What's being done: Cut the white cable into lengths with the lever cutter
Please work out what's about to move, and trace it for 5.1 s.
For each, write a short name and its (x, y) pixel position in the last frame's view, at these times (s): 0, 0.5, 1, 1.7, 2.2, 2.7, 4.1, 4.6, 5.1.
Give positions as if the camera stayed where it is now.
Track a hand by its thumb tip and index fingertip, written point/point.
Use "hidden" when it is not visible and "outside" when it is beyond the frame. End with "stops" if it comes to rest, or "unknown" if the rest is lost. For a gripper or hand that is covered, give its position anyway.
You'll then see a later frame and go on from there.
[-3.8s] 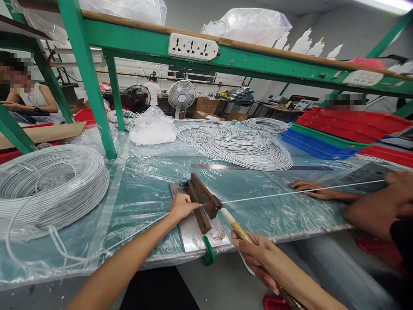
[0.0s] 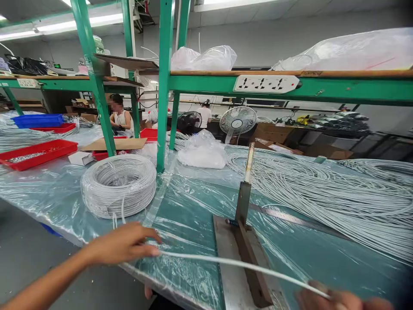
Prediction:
cutter lever with brass-coloured handle: (248, 172) (248, 172) (248, 172) (248, 172) (254, 174) hidden hidden (263, 174) (249, 172)
white cable: (181, 256) (186, 242) (202, 243) (247, 258) (250, 261) (249, 259) (242, 247) (232, 268) (218, 237)

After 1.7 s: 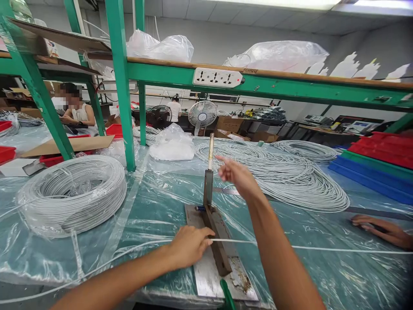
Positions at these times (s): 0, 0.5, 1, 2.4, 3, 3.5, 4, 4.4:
cutter lever with brass-coloured handle: (210, 162) (214, 162) hidden hidden (220, 162) (210, 161) stops
white cable: (211, 239) (214, 241) (214, 238) (207, 231) (199, 253) (185, 229) (202, 222) (213, 244)
left hand: (210, 240)/(213, 240) (214, 238)/(208, 243) (216, 237)/(205, 238) (212, 231)/(203, 237) (202, 249)/(201, 267) (188, 226)/(190, 245) (199, 203)/(211, 221) (185, 244)/(182, 246)
right hand: (222, 161)/(213, 163) (224, 142)/(212, 151) unknown

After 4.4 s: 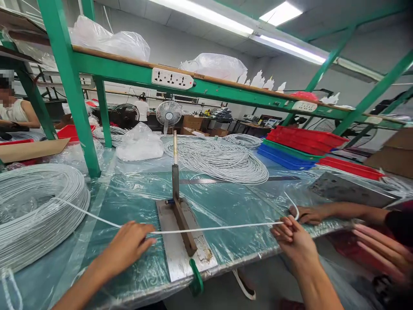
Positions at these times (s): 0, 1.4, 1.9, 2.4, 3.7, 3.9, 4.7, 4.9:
cutter lever with brass-coloured handle: (176, 158) (176, 158) (176, 158) (176, 158) (210, 233) stops
white cable: (181, 231) (86, 295) (158, 232) (175, 228) (183, 224) stops
right hand: (285, 208)/(289, 225) (107, 268)/(81, 287) (107, 228)/(105, 247) (174, 208)/(156, 212) (220, 258)/(209, 239) (214, 257)/(207, 246) (215, 267)/(212, 252) (211, 263)/(214, 259)

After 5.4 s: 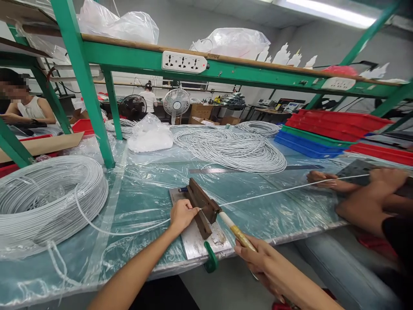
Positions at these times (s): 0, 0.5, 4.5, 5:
cutter lever with brass-coloured handle: (228, 221) (228, 206) (188, 146) (188, 146)
white cable: (197, 209) (191, 207) (141, 240) (161, 217)
right hand: (226, 246)/(238, 255) (251, 217)/(232, 206) (146, 228)/(127, 233) unknown

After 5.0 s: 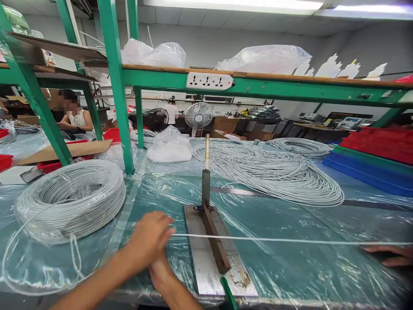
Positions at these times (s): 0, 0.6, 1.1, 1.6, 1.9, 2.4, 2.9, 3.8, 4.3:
cutter lever with brass-coloured handle: (206, 163) (206, 163) (213, 161) (248, 236) (251, 253) (250, 259) (248, 256) (205, 161) (206, 163)
white cable: (172, 234) (210, 240) (208, 236) (214, 234) (214, 235) (214, 236) (207, 233) (186, 237) (189, 247)
left hand: (168, 228)/(170, 226) (210, 240)/(213, 243) (210, 236)/(208, 240) (214, 233)/(206, 236) (214, 234)/(207, 237) (214, 234)/(206, 237) (217, 232)/(204, 238) (190, 230)/(189, 241) (189, 240)/(189, 251)

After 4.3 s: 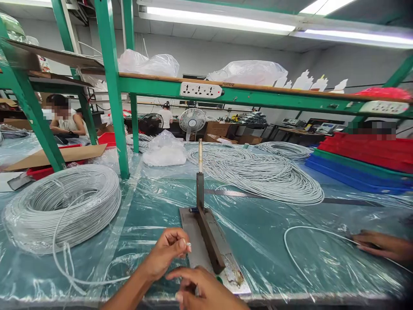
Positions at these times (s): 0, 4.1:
white cable: (186, 247) (201, 242)
left hand: (186, 240)/(186, 251) (206, 242)/(209, 244)
right hand: (177, 291)/(167, 280) (197, 208)/(188, 217)

